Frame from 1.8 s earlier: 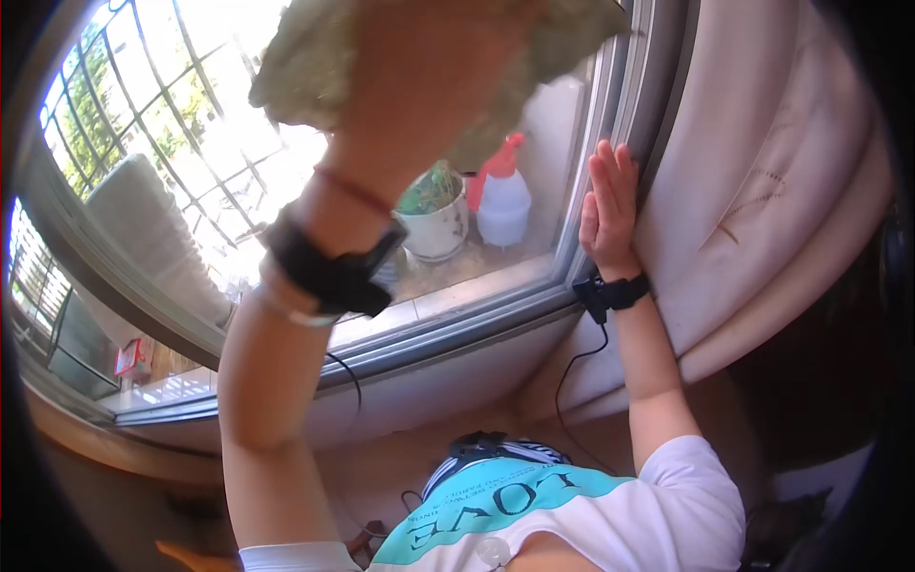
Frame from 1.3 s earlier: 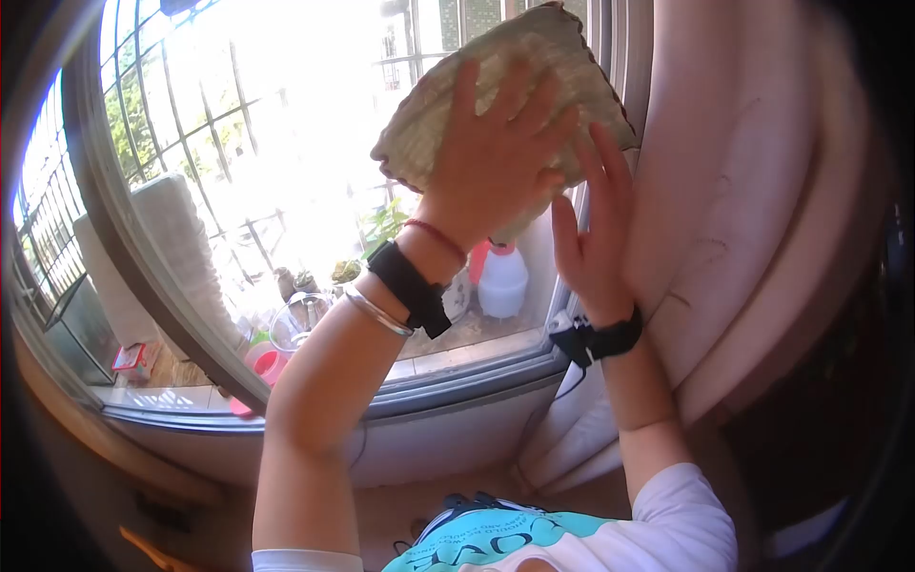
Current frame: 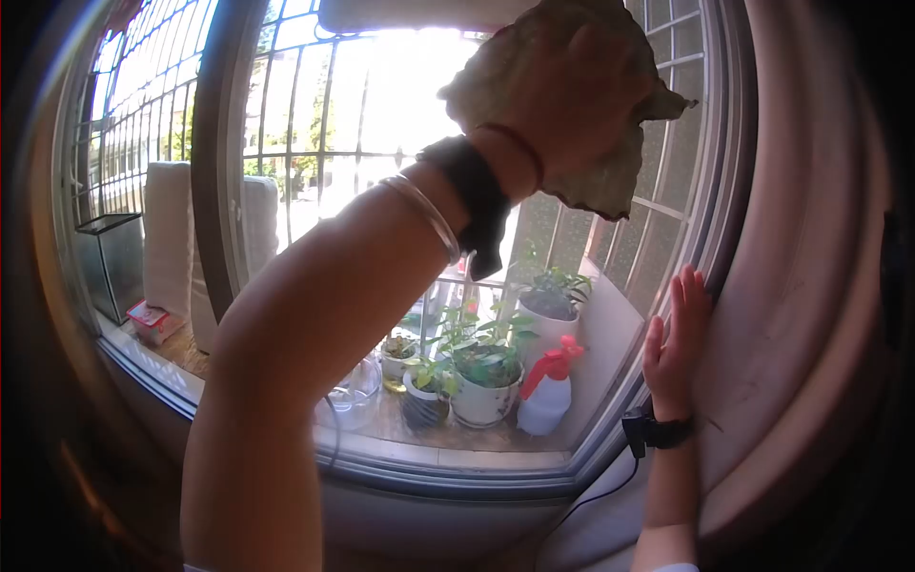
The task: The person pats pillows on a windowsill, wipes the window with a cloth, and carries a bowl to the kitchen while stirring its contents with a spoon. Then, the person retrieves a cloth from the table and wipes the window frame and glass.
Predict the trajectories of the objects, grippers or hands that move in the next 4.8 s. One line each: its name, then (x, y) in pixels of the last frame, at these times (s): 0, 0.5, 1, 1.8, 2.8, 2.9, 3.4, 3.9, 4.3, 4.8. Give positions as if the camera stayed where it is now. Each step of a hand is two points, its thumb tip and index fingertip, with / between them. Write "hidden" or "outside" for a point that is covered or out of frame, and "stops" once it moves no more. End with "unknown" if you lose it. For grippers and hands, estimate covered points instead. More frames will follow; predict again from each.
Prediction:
grey-green cleaning cloth: (572, 107) (263, 69) (483, 195) (570, 261) (462, 292) (577, 309) (324, 315) (450, 389) (280, 352) (323, 418)
left hand: (626, 107)/(629, 77) (305, 11)/(295, 9) (520, 206)/(549, 176) (583, 278)/(600, 245) (488, 314)/(483, 285) (579, 341)/(581, 325) (357, 322)/(338, 273) (463, 397)/(461, 373) (307, 350)/(279, 317) (320, 409)/(291, 380)
right hand: (661, 315)/(678, 273) (666, 314)/(678, 272) (668, 317)/(678, 276) (668, 314)/(678, 276) (667, 316)/(677, 279) (667, 317)/(677, 281) (669, 313)/(674, 279) (673, 313)/(674, 281) (671, 314)/(675, 283) (653, 341)/(661, 311)

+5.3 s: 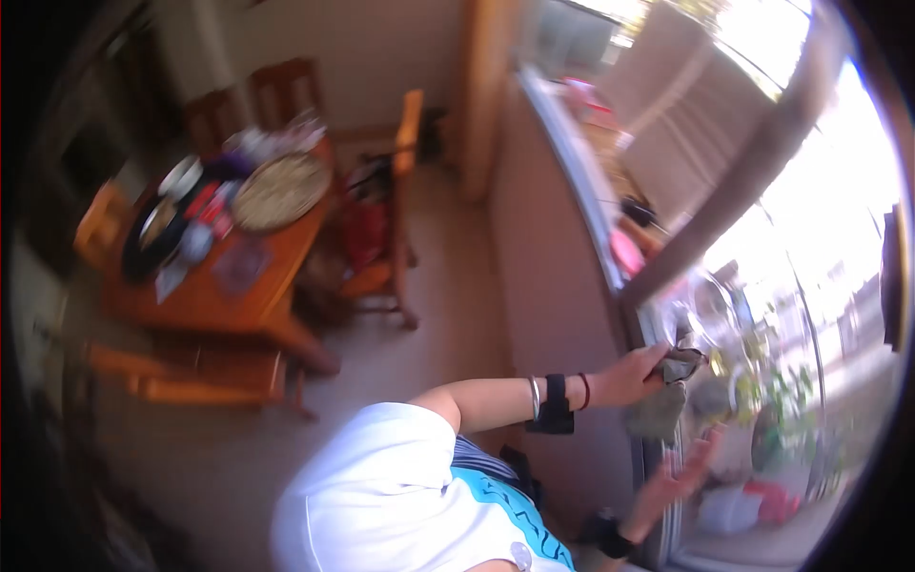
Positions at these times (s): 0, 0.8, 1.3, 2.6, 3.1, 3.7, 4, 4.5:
grey-green cleaning cloth: (665, 389) (333, 455) (168, 451) (115, 274) stops
white bowl of leafy greens: (180, 177) (180, 177) (180, 177) (180, 177) (180, 177) (190, 176) (168, 188) (89, 250)
metal spoon: hidden hidden hidden (179, 165) (179, 165) (179, 165) (158, 175) (76, 250)
left hand: (659, 375)/(664, 359) (244, 476)/(245, 476) (171, 485)/(175, 486) (81, 399)/(83, 401) (78, 315)/(79, 316) (87, 297)/(89, 298) (88, 271)/(92, 271) (78, 247)/(86, 248)
right hand: (681, 456)/(719, 440) (342, 456)/(332, 447) (168, 444)/(166, 439) (110, 273)/(116, 267) (146, 197)/(157, 201) (185, 182)/(192, 177) (160, 202)/(165, 204) (85, 255)/(88, 258)

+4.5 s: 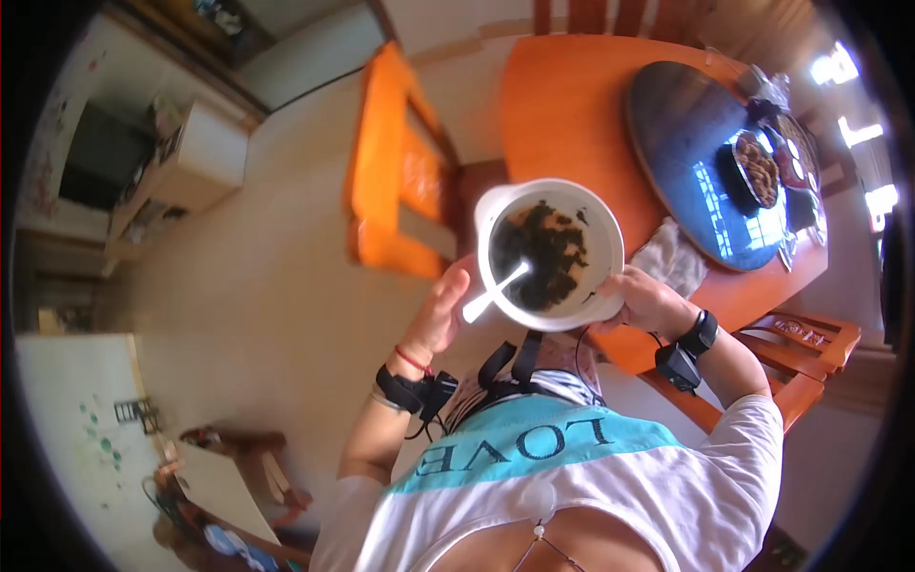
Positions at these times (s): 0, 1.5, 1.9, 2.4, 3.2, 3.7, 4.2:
white bowl of leafy greens: (549, 255) (232, 262) (216, 188) (227, 107) (231, 37) (228, 24) (212, 28)
metal spoon: (496, 290) (193, 279) (178, 186) (197, 96) (227, 25) hidden hidden
left hand: (464, 276)/(486, 256) (211, 287)/(223, 276) (195, 205)/(212, 196) (205, 119)/(220, 117) (217, 46)/(224, 48) (216, 32)/(220, 36) (202, 36)/(206, 39)
right hand: (601, 282)/(582, 283) (223, 261)/(220, 261) (201, 184)/(203, 185) (218, 103)/(215, 99) (243, 25)/(240, 24) (242, 11)/(239, 11) (224, 15)/(223, 14)

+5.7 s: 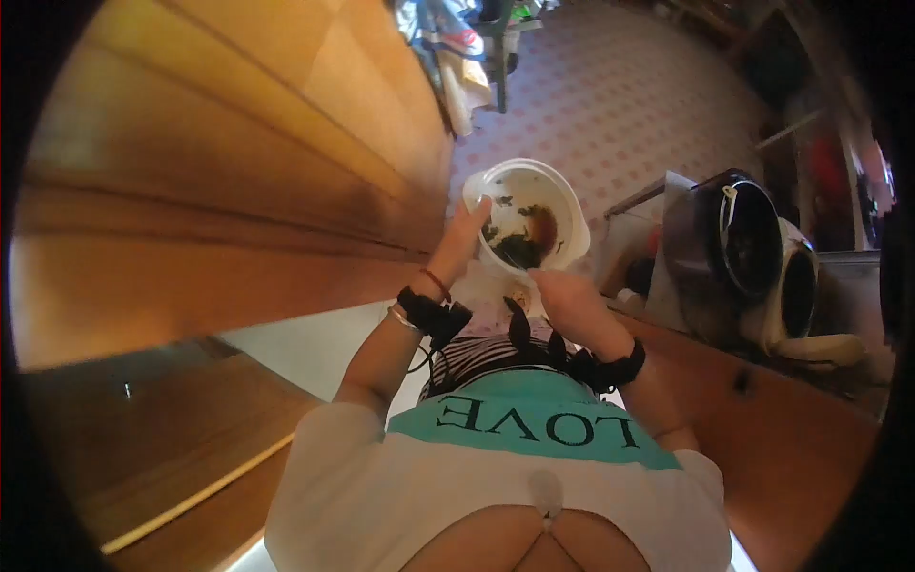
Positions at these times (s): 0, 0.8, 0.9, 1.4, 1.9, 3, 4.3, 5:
white bowl of leafy greens: (526, 219) (612, 59) (621, 46) outside outside outside outside hidden
metal spoon: (520, 266) (612, 32) (627, 19) outside outside outside hidden hidden
left hand: (503, 189)/(503, 183) (604, 21)/(593, 25) (614, 10)/(605, 13) outside outside outside unknown
right hand: (559, 280)/(549, 259) (634, 37)/(623, 39) (646, 22)/(635, 23) outside unknown

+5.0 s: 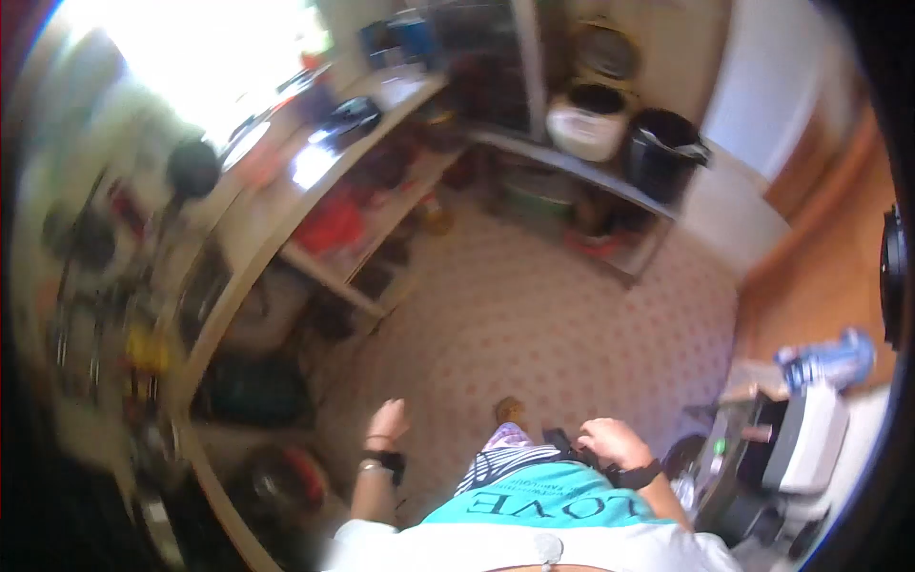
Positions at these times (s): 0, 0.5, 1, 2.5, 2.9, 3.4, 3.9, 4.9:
left hand: (411, 413)/(404, 409) (651, 293)/(646, 292) (706, 278)/(698, 279) (650, 89)/(645, 92) (625, 75)/(622, 79) (603, 18)/(600, 20) outside outside
right hand: (586, 436)/(592, 432) (689, 429)/(691, 431) (777, 290)/(776, 294) (668, 48)/(666, 51) (643, 24)/(641, 26) (658, 33)/(659, 36) (643, 9)/(643, 11) outside

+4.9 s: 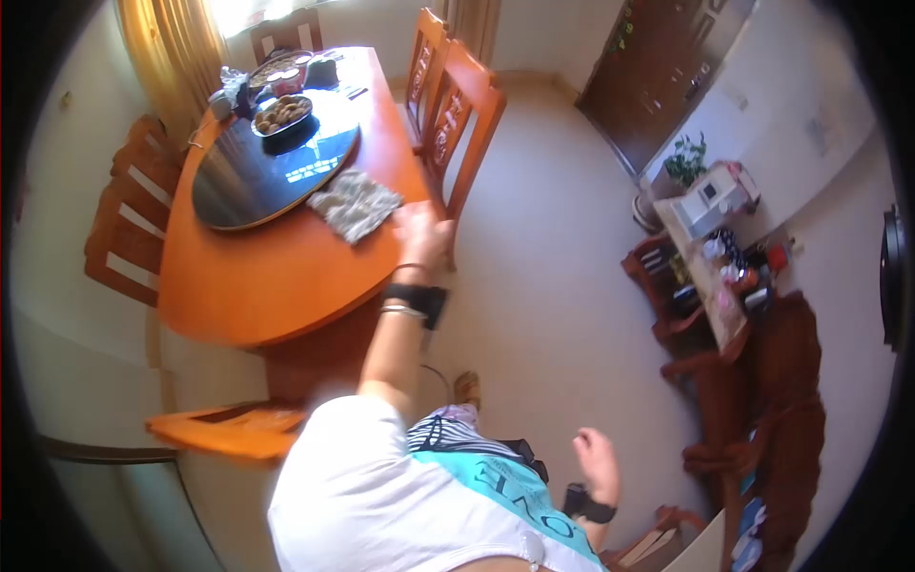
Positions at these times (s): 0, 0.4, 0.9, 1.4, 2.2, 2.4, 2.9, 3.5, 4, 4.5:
grey-green cleaning cloth: (355, 204) (351, 199) (431, 29) (515, 47) (465, 6) outside outside outside outside outside
left hand: (441, 225)/(421, 205) (366, 223)/(351, 217) (456, 37)/(430, 42) (535, 61)/(530, 61) (454, 34)/(449, 37) (422, 22)/(417, 25) outside outside stops
right hand: (575, 440)/(581, 431) (615, 327)/(615, 326) (585, 146)/(578, 148) (527, 57)/(516, 62) (473, 5)/(465, 8) outside outside outside outside outside

